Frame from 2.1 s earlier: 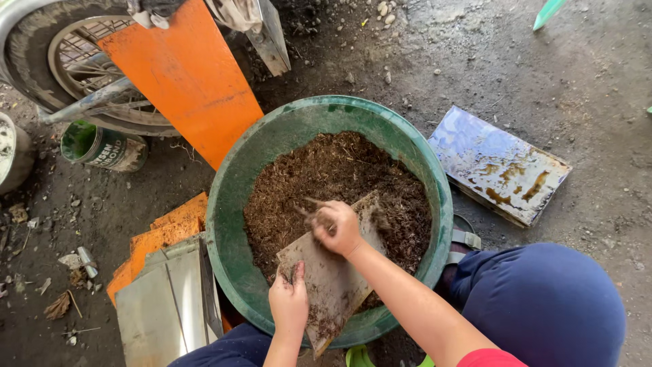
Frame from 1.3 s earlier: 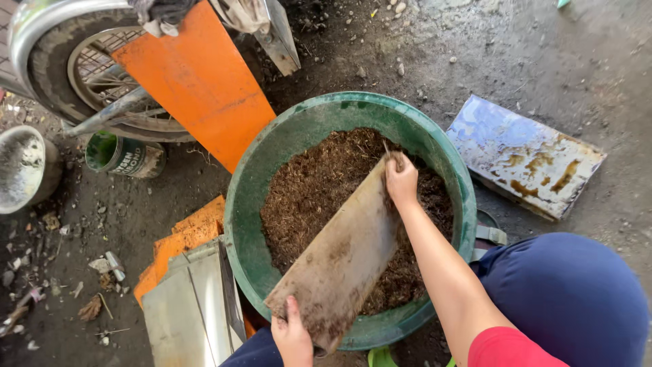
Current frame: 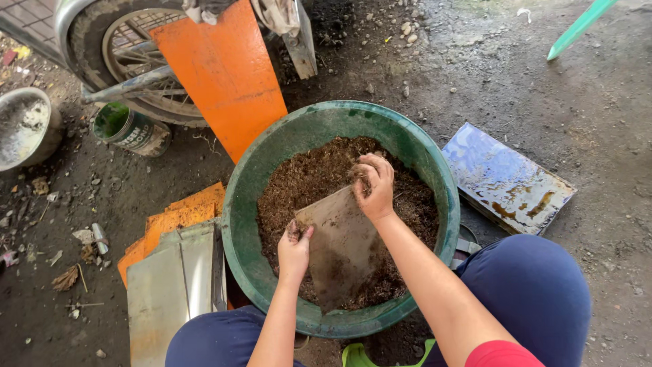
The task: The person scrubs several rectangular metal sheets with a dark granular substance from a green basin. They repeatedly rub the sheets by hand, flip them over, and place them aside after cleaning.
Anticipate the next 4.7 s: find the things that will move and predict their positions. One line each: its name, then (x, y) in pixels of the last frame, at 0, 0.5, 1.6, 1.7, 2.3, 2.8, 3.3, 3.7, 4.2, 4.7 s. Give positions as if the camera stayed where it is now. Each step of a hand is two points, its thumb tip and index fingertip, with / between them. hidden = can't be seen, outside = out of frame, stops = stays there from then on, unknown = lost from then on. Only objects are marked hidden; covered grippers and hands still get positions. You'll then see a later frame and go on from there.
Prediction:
rust-stained metal sheet: (341, 245) (337, 240) (335, 236) (336, 235) (342, 236) (350, 237) (339, 235) (342, 240) (313, 253) (318, 261)
left hand: (311, 228)/(306, 220) (304, 224)/(298, 217) (305, 229)/(301, 218) (305, 227)/(301, 218) (315, 239)/(312, 226) (317, 243)/(315, 228) (311, 237)/(308, 225) (306, 244)/(300, 228) (268, 248)/(259, 246) (277, 248)/(264, 245)
right hand: (359, 175)/(357, 167) (316, 219)/(338, 189) (377, 196)/(380, 191) (380, 207)/(376, 207) (305, 196)/(306, 180) (308, 196)/(304, 179) (380, 171)/(376, 174) (339, 169)/(335, 182) (381, 221)/(386, 204) (349, 225)/(348, 212)

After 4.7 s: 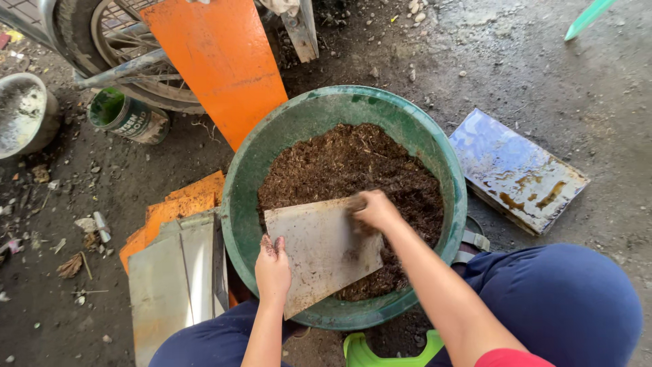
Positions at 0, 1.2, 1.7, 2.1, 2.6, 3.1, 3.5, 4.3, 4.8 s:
rust-stained metal sheet: (321, 251) (327, 259) (329, 259) (326, 260) (313, 248) (306, 254) (313, 251) (315, 252) (295, 261)
left hand: (278, 238)/(266, 234) (292, 268)/(288, 272) (294, 261)/(291, 258) (296, 263)/(293, 263) (271, 235)/(259, 234) (248, 241)/(248, 232) (254, 234)/(257, 221) (283, 237)/(282, 241) (257, 270)/(260, 265)
right hand: (352, 214)/(352, 201) (332, 205)/(331, 208) (323, 202)/(319, 207) (370, 194)/(363, 193) (317, 245)/(332, 234) (352, 228)/(351, 219) (315, 221)/(319, 206) (363, 243)/(359, 231) (350, 205)/(358, 193)

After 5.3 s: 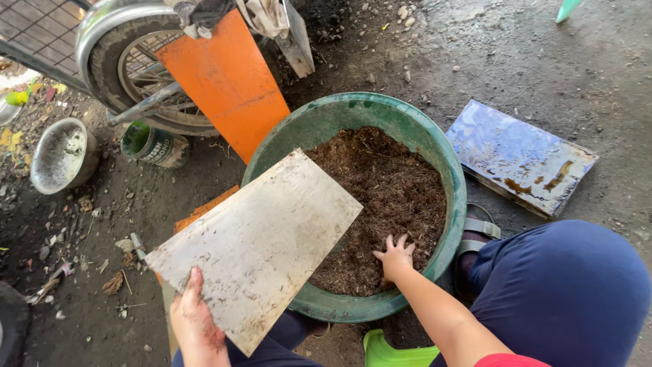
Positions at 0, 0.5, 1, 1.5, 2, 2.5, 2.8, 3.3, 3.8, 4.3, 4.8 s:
rust-stained metal sheet: (260, 245) (294, 238) (339, 246) (330, 245) (333, 244) (334, 244) (326, 247) (328, 246) (328, 250) (285, 245) (271, 234)
left hand: (195, 271)/(200, 262) (244, 237)/(254, 239) (311, 229)/(312, 236) (275, 229)/(271, 217) (267, 235)/(281, 213) (275, 233)/(291, 216) (267, 236)/(280, 219) (290, 229)/(279, 226) (296, 245)/(297, 244) (228, 258)/(229, 251) (223, 253)/(222, 248)
right hand: (384, 283)/(374, 250) (366, 222)/(372, 202) (370, 224)/(377, 219) (329, 237)/(324, 227) (312, 241)/(318, 217) (296, 224)/(290, 207) (354, 248)/(347, 237) (337, 242)/(337, 226) (335, 222)/(337, 205) (377, 242)/(385, 217) (367, 230)/(372, 210)

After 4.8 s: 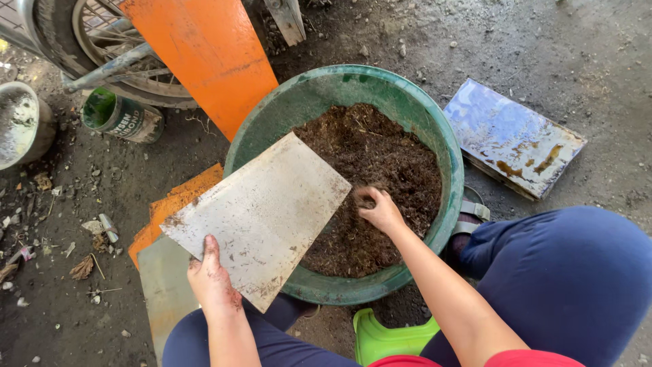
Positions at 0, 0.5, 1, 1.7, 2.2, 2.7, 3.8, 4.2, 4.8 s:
rust-stained metal sheet: (261, 216) (285, 221) (280, 224) (313, 221) (307, 223) (306, 230) (359, 185) (345, 191) (332, 192)
left hand: (210, 237)/(208, 232) (238, 240)/(233, 232) (240, 236)/(242, 233) (292, 218)/(291, 211) (287, 214)/(288, 202) (268, 225)/(265, 219) (323, 208)/(296, 185) (310, 192)/(310, 187) (295, 198)/(296, 197)
right hand: (359, 211)/(364, 190) (370, 177)/(373, 168) (345, 196)/(340, 187) (389, 223)/(384, 212) (321, 193)/(318, 188) (363, 204)/(364, 204) (335, 176)/(342, 159) (297, 190)/(302, 178) (357, 82)/(339, 102)

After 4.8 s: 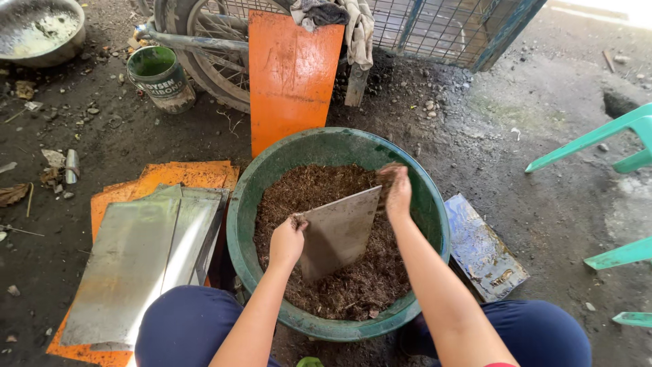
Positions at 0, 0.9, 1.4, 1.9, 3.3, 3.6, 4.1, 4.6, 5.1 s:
rust-stained metal sheet: (336, 232) (305, 253) (292, 250) (326, 265) (333, 264) (332, 265) (331, 264) (312, 279) (317, 283)
left hand: (303, 224)/(302, 224) (279, 241)/(272, 231) (257, 232)/(248, 209) (296, 238)/(293, 226) (295, 228)/(303, 221) (290, 229)/(299, 223) (290, 230)/(296, 222) (273, 251)/(272, 242) (272, 257)/(268, 249)
right hand: (406, 158)/(381, 166) (337, 290)/(360, 267) (359, 291)/(354, 267) (318, 246)/(329, 230) (319, 211)/(318, 209) (316, 260)/(315, 256) (307, 249)/(307, 233) (329, 256)/(324, 243) (353, 254)/(349, 242)

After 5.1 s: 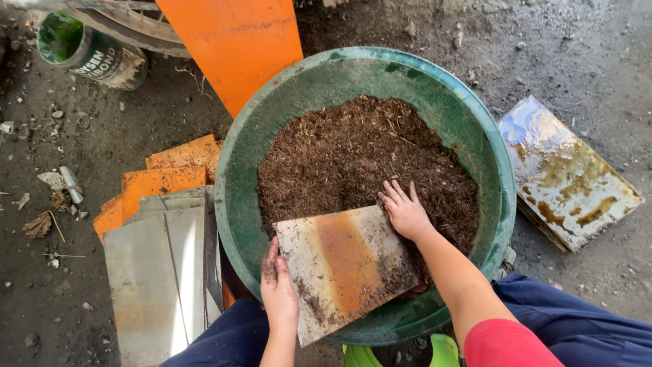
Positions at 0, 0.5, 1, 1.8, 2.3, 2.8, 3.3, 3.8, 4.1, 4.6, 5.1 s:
rust-stained metal sheet: (342, 267) (349, 253) (348, 240) (337, 257) (337, 259) (341, 260) (293, 271) (296, 240) (330, 261) (339, 267) (339, 265)
left hand: (280, 255)/(276, 239) (291, 237)/(292, 221) (299, 218)/(301, 201) (268, 248)/(277, 233) (290, 250)/(290, 248) (313, 262)/(308, 257) (235, 309)/(226, 284) (254, 258)/(248, 246) (301, 251)/(293, 240) (305, 254)/(302, 242) (301, 251)/(305, 245)
right hand: (385, 203)/(379, 188) (395, 217)/(399, 201) (326, 204)/(326, 192) (391, 232)/(393, 219) (347, 267)/(346, 248) (358, 238)/(360, 226) (401, 175)/(400, 161) (396, 238)/(397, 222) (312, 246)/(314, 203) (353, 205)/(363, 195) (322, 210)/(322, 184)

